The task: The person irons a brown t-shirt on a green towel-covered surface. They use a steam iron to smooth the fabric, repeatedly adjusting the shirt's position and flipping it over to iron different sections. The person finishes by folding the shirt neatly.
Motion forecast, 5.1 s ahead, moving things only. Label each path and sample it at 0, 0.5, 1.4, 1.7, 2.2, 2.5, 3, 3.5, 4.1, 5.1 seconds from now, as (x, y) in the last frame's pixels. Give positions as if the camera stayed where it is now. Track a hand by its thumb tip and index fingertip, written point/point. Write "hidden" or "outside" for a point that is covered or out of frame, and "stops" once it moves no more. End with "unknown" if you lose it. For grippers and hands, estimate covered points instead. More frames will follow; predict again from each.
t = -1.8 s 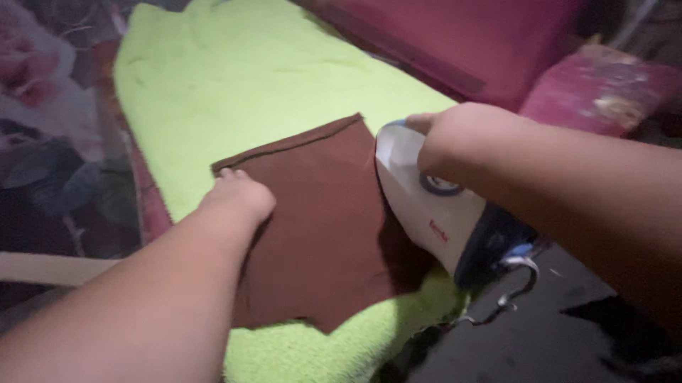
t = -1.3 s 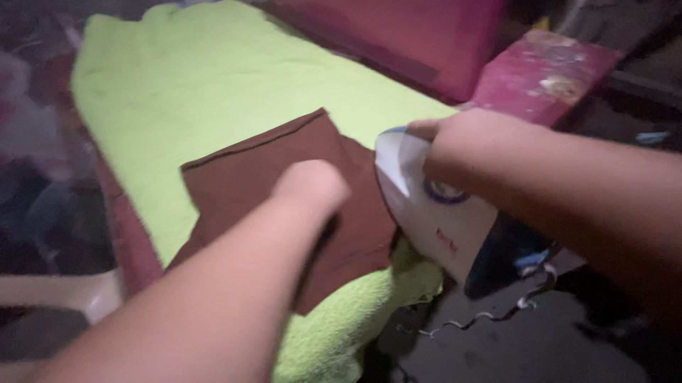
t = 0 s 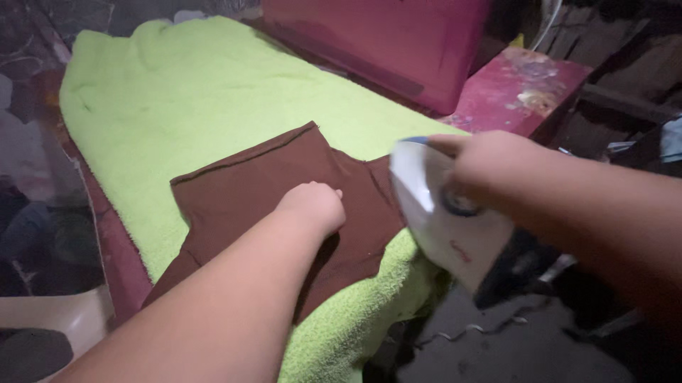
brown t-shirt: (269, 207) (258, 200) (285, 210) (289, 206) (274, 180) (275, 124) (302, 42) (271, 27) outside (276, 55)
white and blue steam iron: (466, 221) (425, 235) (414, 106) stops
left hand: (338, 196)/(330, 208) (329, 181)/(327, 182) (363, 170)/(352, 165) (369, 172)/(362, 168) (285, 77)/(283, 72) outside outside outside outside/(276, 3) outside
right hand: (458, 184)/(428, 150) (413, 186)/(386, 147) (387, 88)/(361, 70) (367, 87)/(349, 62) (295, 37)/(309, 105) outside outside outside outside outside

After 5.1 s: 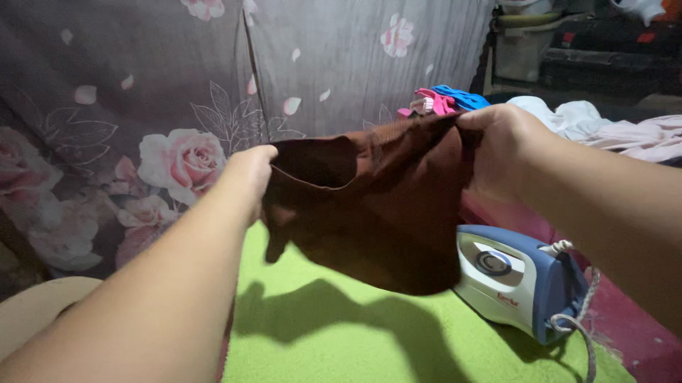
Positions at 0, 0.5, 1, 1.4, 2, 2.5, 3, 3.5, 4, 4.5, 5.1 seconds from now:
brown t-shirt: (373, 213) (343, 279) (331, 312) (334, 312) (354, 334) (376, 339) (355, 311) (349, 290) (375, 330) (362, 342) (366, 345)
white and blue steam iron: (511, 279) (511, 279) (511, 279) (511, 279) (511, 279) (511, 279) (510, 289) (546, 311) (542, 293) (455, 316) (447, 324)
left hand: (278, 154)/(289, 164) (269, 171)/(271, 183) (321, 305)/(316, 311) (284, 349)/(281, 356) (322, 312)/(313, 286) (361, 304)/(353, 286) (424, 294)/(418, 282) (432, 266)/(425, 267) (389, 254)/(386, 255) (376, 306)/(366, 278) (376, 308)/(367, 280)
right hand: (458, 115)/(432, 122) (414, 174)/(394, 187) (408, 332)/(410, 320) (424, 333)/(431, 333) (375, 317)/(368, 298) (432, 242)/(426, 219) (515, 267)/(486, 239) (528, 276)/(491, 248) (523, 255)/(493, 222) (449, 275)/(424, 244) (445, 284)/(427, 253)

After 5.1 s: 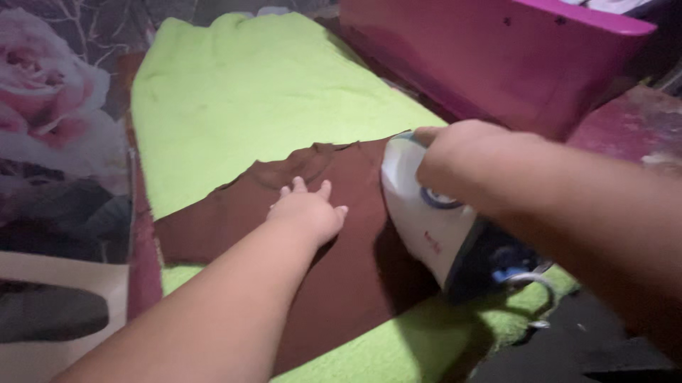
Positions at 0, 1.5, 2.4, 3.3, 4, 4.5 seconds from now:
brown t-shirt: (336, 250) (329, 248) (309, 255) (331, 263) (339, 235) (344, 236)
white and blue steam iron: (448, 218) (432, 243) (338, 247) (283, 206) (520, 178) (525, 175)
left hand: (343, 208)/(325, 178) (318, 207)/(309, 176) (278, 215)/(278, 194) (258, 224)/(260, 223) (335, 179)/(330, 155) (376, 161)/(375, 151)
right hand: (438, 169)/(406, 132) (413, 190)/(392, 148) (340, 196)/(318, 157) (295, 155)/(276, 132) (492, 127)/(480, 91) (489, 137)/(472, 107)

